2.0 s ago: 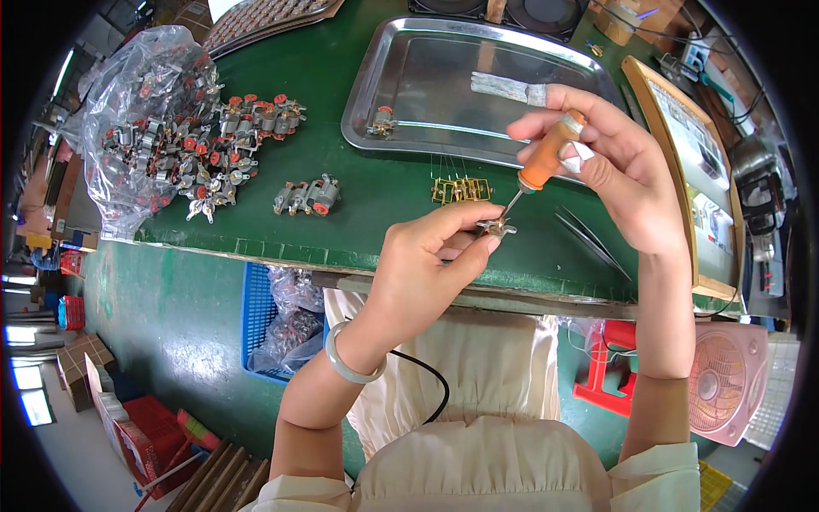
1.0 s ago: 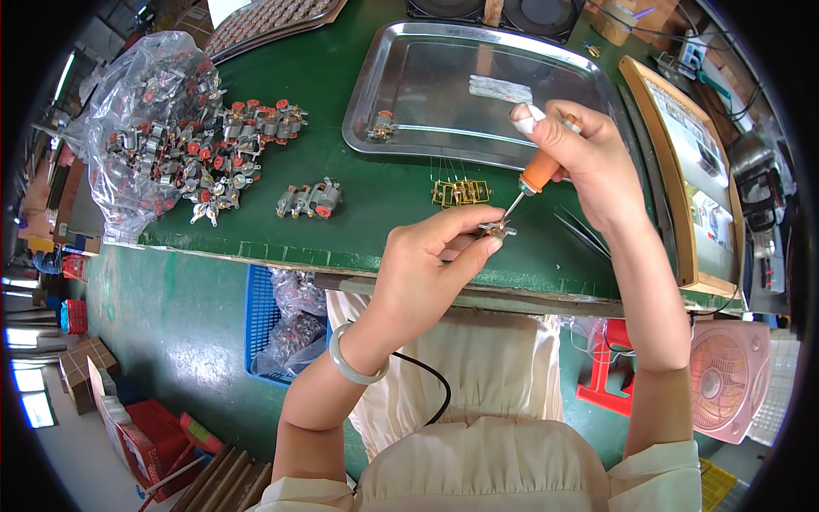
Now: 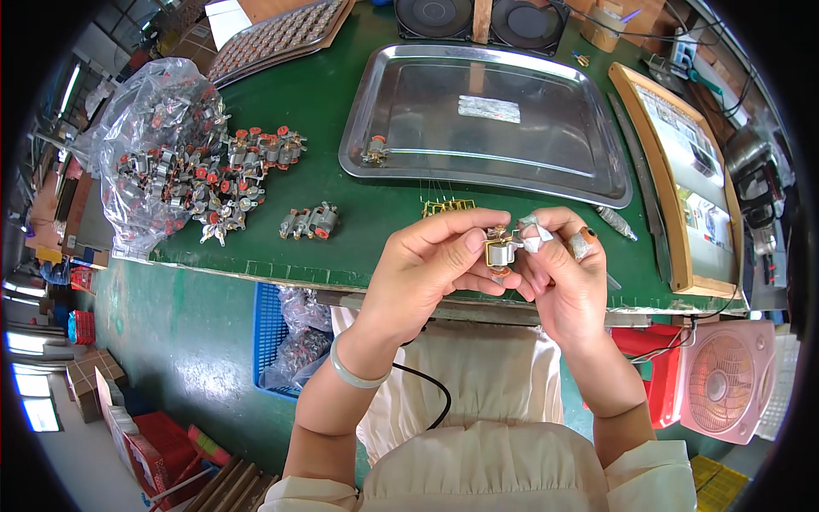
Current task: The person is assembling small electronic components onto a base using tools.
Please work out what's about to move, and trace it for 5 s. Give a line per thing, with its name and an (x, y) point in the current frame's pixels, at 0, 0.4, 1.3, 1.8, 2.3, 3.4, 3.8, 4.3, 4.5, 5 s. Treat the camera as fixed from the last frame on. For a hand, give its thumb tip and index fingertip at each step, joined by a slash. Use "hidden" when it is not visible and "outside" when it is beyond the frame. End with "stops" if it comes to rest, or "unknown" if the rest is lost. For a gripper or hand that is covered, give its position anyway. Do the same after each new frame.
orange-handled screwdriver: (580, 246) (575, 270) (535, 273) (518, 283) (518, 293) (554, 212) (526, 199) (530, 186) (523, 187) (519, 194)
metal component with red cap: (500, 252) (492, 241) (458, 202) (458, 216) (466, 227) (479, 251) stops
left hand: (476, 231)/(502, 216) (480, 248)/(483, 204) (442, 213)/(444, 181) (433, 224)/(441, 180) (458, 243)/(450, 190) (475, 267)/(482, 232) stops
right hand: (538, 237)/(532, 219) (590, 217)/(549, 225) (519, 285)/(536, 254) (548, 255)/(497, 280) (547, 268)/(495, 282) (557, 239)/(571, 158) (534, 216)/(541, 135) (518, 193)/(532, 139) (518, 196)/(528, 126) (537, 195)/(519, 143)

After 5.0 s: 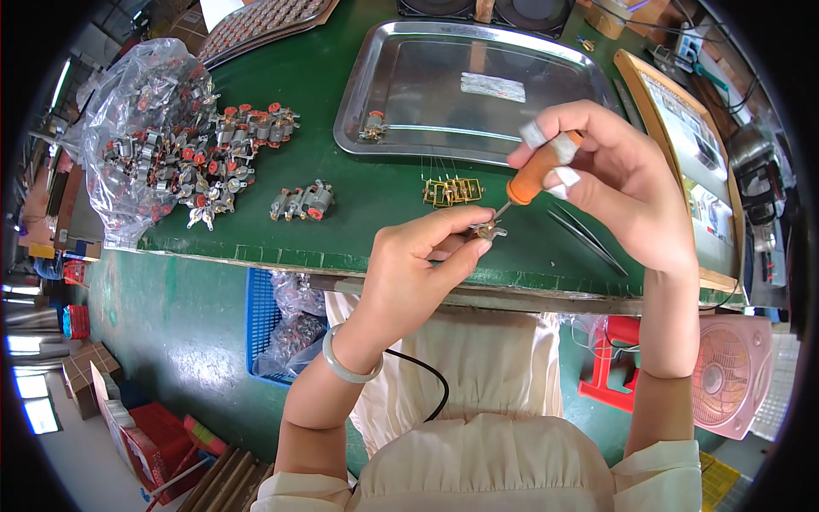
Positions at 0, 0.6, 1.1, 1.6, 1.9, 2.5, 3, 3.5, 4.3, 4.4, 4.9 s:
orange-handled screwdriver: (536, 173) (591, 221) (587, 231) (555, 279) (562, 262) (566, 262) (569, 243) (567, 262) (582, 271) (569, 266) (572, 265)
metal tweezers: (589, 239) (589, 239) (589, 239) (589, 239) (589, 239) (589, 239) (589, 239) (589, 239) (541, 235) (528, 228) (519, 236)
metal component with red cap: (486, 232) (488, 221) (504, 239) (502, 234) (506, 229) (509, 224) (514, 225) (504, 222) (490, 209) (488, 207) (484, 204)
left hand: (483, 246)/(487, 212) (462, 219)/(477, 187) (477, 218)/(502, 201) (474, 214)/(487, 208) (483, 224)/(485, 209) (485, 226)/(479, 211) (490, 230)/(484, 216) (478, 228)/(473, 211) (473, 218)/(473, 208) (475, 219)/(474, 206) (482, 232)/(468, 212)
right hand: (556, 175)/(537, 119) (560, 214)/(552, 202) (547, 218)/(535, 203) (537, 253)/(509, 243) (516, 261)/(501, 240) (525, 254)/(514, 224) (529, 251)/(513, 229) (517, 249)/(531, 230) (546, 252)/(551, 222) (538, 249)/(538, 218) (528, 265)/(526, 235)

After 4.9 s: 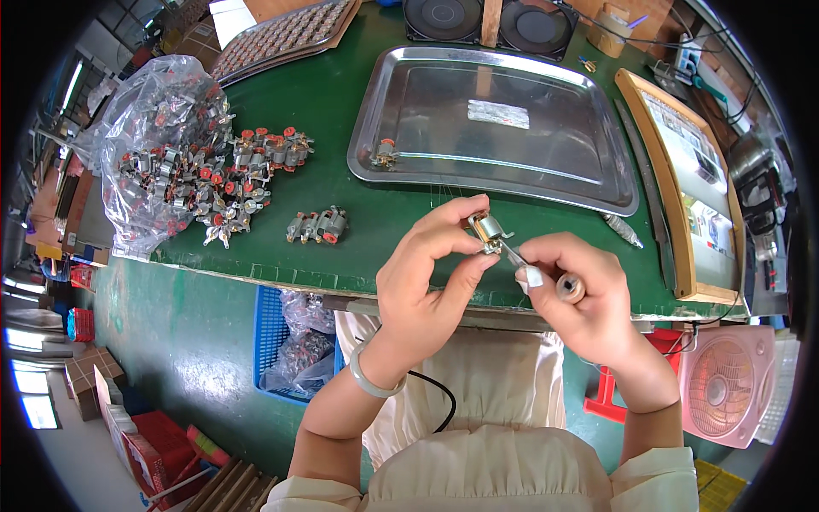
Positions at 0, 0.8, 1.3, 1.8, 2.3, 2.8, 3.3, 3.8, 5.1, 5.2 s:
orange-handled screwdriver: (569, 287) (584, 270) (449, 178) (413, 132) (404, 207) (438, 226) (491, 198) (508, 240) (551, 204) (545, 239)
metal tweezers: (520, 261) (551, 249) (560, 248) (568, 248) stops
metal component with red cap: (488, 232) (476, 226) (419, 154) (395, 132) stops
metal component with red cap: (334, 227) (334, 227) (336, 225) (338, 224) (357, 209) (400, 198) (436, 199) (418, 218) (446, 208) (437, 207)
small brass coil frame: hidden hidden hidden hidden hidden hidden hidden (484, 214) (457, 205) (447, 207)
left hand: (486, 257)/(473, 240) (473, 253)/(458, 222) (376, 217)/(321, 169) (345, 249)/(342, 200) (361, 221)/(359, 184) (398, 218)/(395, 176) (420, 206)/(417, 170) (401, 216)/(403, 200) (438, 215)/(431, 194) (430, 216)/(423, 194)
right hand: (528, 288)/(527, 259) (564, 268)/(560, 248) (456, 176)/(455, 161) (425, 130)/(417, 123) (383, 225)/(400, 193) (430, 217)/(428, 193) (467, 214)/(467, 196) (508, 233)/(482, 192) (506, 202)/(499, 169) (536, 192)/(523, 171)

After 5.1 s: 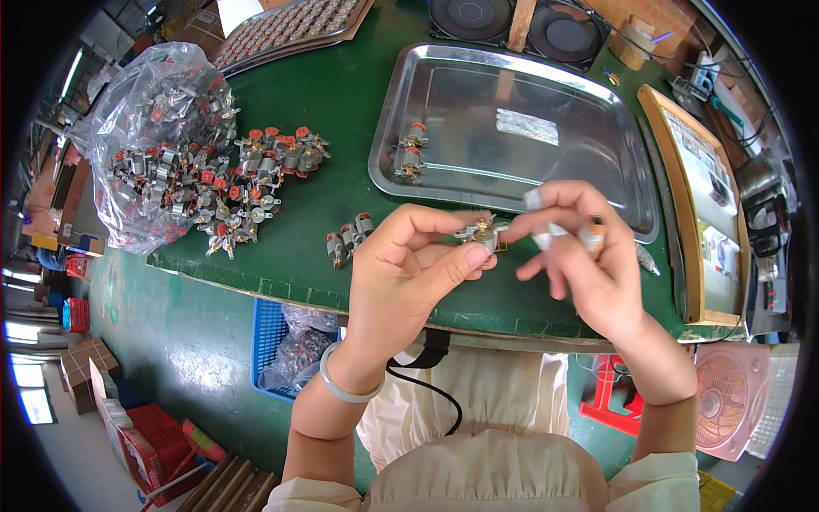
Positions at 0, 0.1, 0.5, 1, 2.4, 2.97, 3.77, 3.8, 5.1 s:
orange-handled screwdriver: (589, 241) (580, 277) (535, 278) (523, 264) (541, 216) (530, 211) (533, 215) (534, 217) (607, 257)
metal component with red cap: (482, 238) (471, 235) (447, 209) (440, 206) (493, 276) (489, 278) (493, 277) (494, 276) (514, 267)
small brass coil frame: (494, 236) (482, 235) (450, 210) (441, 207) hidden hidden hidden hidden (513, 264)
left hand: (474, 246)/(465, 220) (464, 245)/(456, 218) (428, 216)/(433, 182) (422, 222)/(421, 181) (484, 293)/(491, 260) (479, 295)/(488, 262) (484, 293)/(491, 259) (485, 293)/(491, 259) (484, 246)/(510, 226)
right hand: (544, 236)/(537, 197) (577, 230)/(561, 202) (520, 296)/(532, 256) (543, 267)/(520, 254) (539, 234)/(548, 144) (557, 207)/(527, 135) (540, 192)/(529, 132) (542, 194)/(533, 136) (559, 244)/(546, 227)

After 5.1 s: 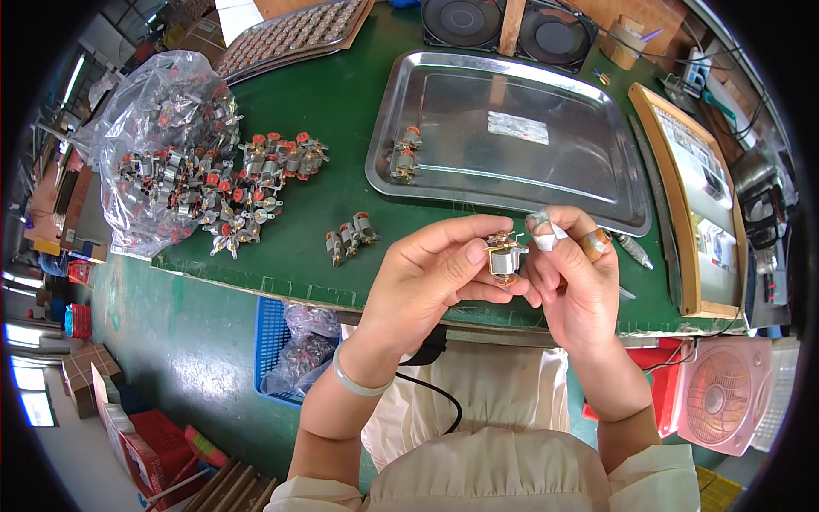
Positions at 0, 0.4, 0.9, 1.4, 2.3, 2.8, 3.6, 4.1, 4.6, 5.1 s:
orange-handled screwdriver: (594, 246) (595, 254) (556, 266) (555, 254) (518, 268) (525, 268) (555, 254) (606, 280) (570, 292) (584, 285)
metal tweezers: (624, 292) (624, 292) (624, 292) (624, 292) (624, 292) (624, 292) (624, 292) (568, 254) (519, 254) (522, 285)
metal component with red cap: (504, 259) (504, 261) (502, 250) (500, 238) (452, 206) (444, 205) (487, 230) (480, 226) (491, 228) (487, 232)
small brass coil frame: (503, 256) (503, 258) (496, 250) (494, 238) (453, 208) (444, 206) (483, 233) (475, 230) (486, 230) (480, 232)
left hand: (473, 239)/(499, 220) (474, 242)/(499, 223) (477, 242)/(484, 229) (475, 240)/(473, 218) (424, 208)/(446, 200) (418, 212)/(437, 195) (462, 237)/(462, 217) (455, 232)/(458, 222) (482, 250)/(473, 228) (483, 264)/(462, 229)
right hand: (546, 234)/(533, 220) (551, 240)/(541, 228) (516, 273)/(499, 258) (524, 257)/(499, 248) (532, 284)/(516, 249) (518, 275)/(524, 236) (505, 257)/(499, 242) (573, 275)/(580, 256) (523, 270)/(534, 253) (536, 284)/(537, 287)

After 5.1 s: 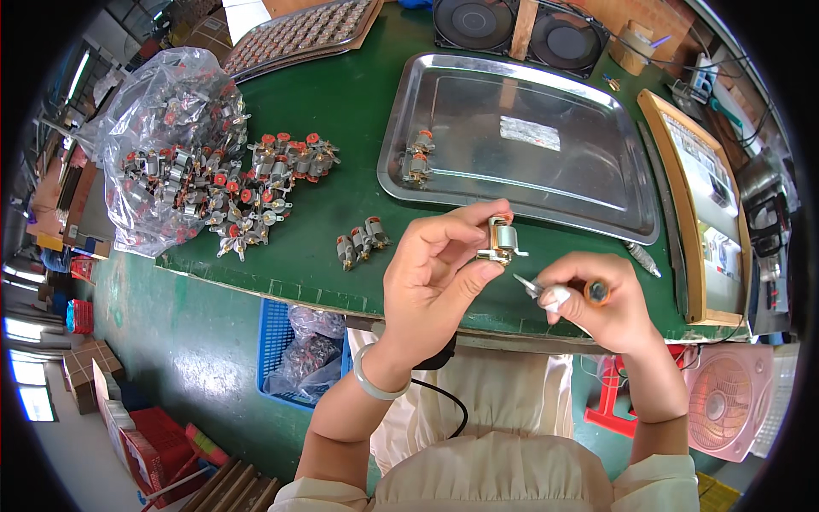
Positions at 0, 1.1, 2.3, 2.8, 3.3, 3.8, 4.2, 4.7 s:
orange-handled screwdriver: (596, 292) (440, 118) (446, 233) (486, 241) (532, 227) (540, 261) (563, 224) (564, 223)
metal tweezers: (537, 292) (562, 289) stops
metal component with red cap: (503, 238) (424, 119) stops
metal component with red cap: (376, 232) (375, 233) (394, 241) (412, 230) (459, 216) (434, 228) (493, 242) (490, 236)
cluster of red-capped metal components: (353, 247) (361, 241) (376, 256) (356, 237) stops
left hand: (498, 270)/(479, 234) (381, 253)/(363, 213) (398, 277)/(392, 222) (422, 247)/(420, 203) (445, 229)/(437, 193) (414, 224)/(421, 210) (481, 246)/(479, 225) (479, 231)/(476, 213)
right hand: (550, 291)/(550, 293) (450, 120)/(443, 112) (425, 253)/(404, 232) (447, 248)/(441, 207) (494, 238)/(496, 213) (531, 255)/(513, 210) (528, 242)/(517, 190) (518, 235)/(513, 192)

